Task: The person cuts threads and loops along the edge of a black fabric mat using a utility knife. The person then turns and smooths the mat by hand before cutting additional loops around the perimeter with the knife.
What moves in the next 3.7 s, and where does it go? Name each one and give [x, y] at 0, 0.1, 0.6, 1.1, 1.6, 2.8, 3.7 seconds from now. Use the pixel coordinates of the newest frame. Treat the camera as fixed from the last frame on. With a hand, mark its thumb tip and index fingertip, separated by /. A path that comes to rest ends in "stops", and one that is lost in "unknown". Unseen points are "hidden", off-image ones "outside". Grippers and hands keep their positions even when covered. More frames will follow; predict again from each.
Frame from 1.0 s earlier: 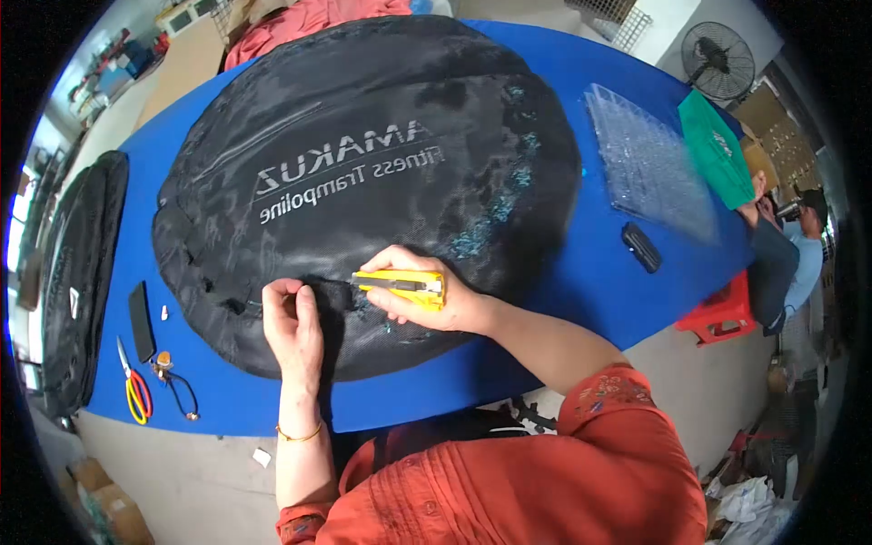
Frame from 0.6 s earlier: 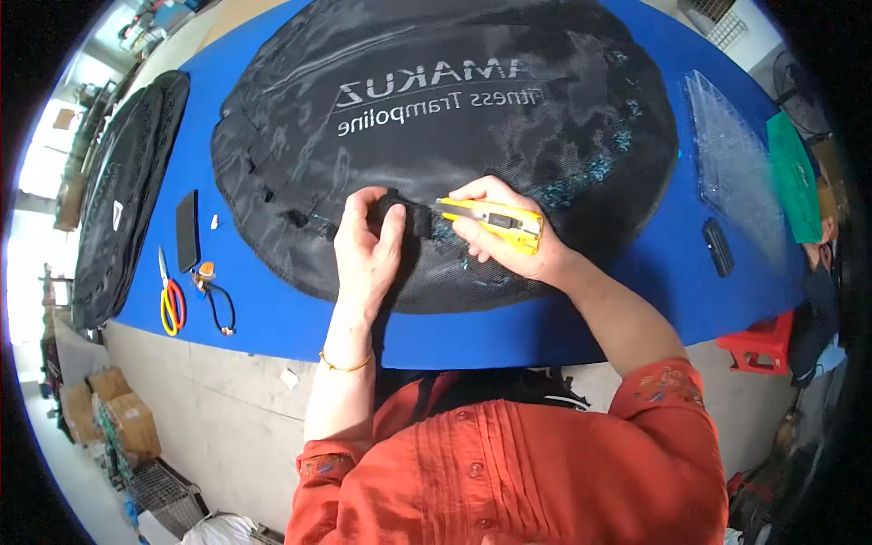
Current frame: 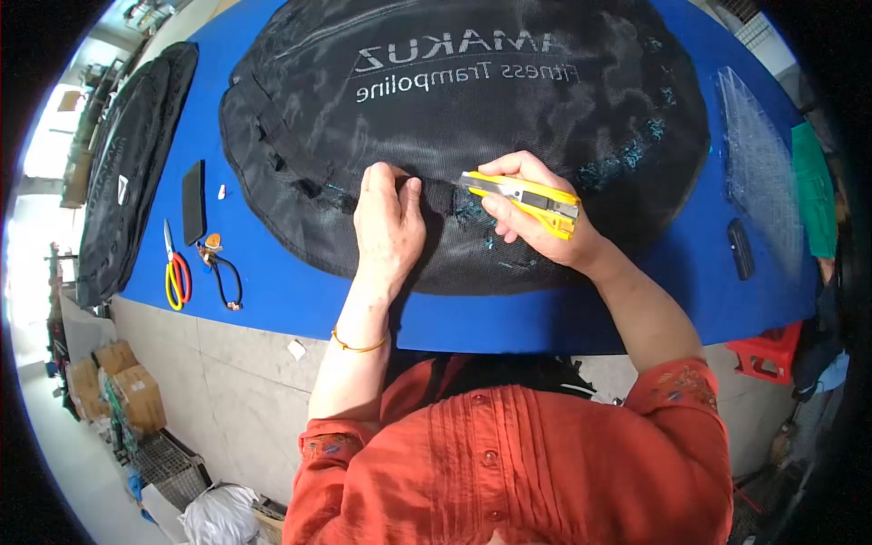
left hand: [416, 180]/[401, 178] [422, 179]/[404, 176] [427, 185]/[413, 184] [426, 182]/[413, 181] [426, 183]/[411, 183] [432, 184]/[413, 182] [317, 201]/[296, 201]

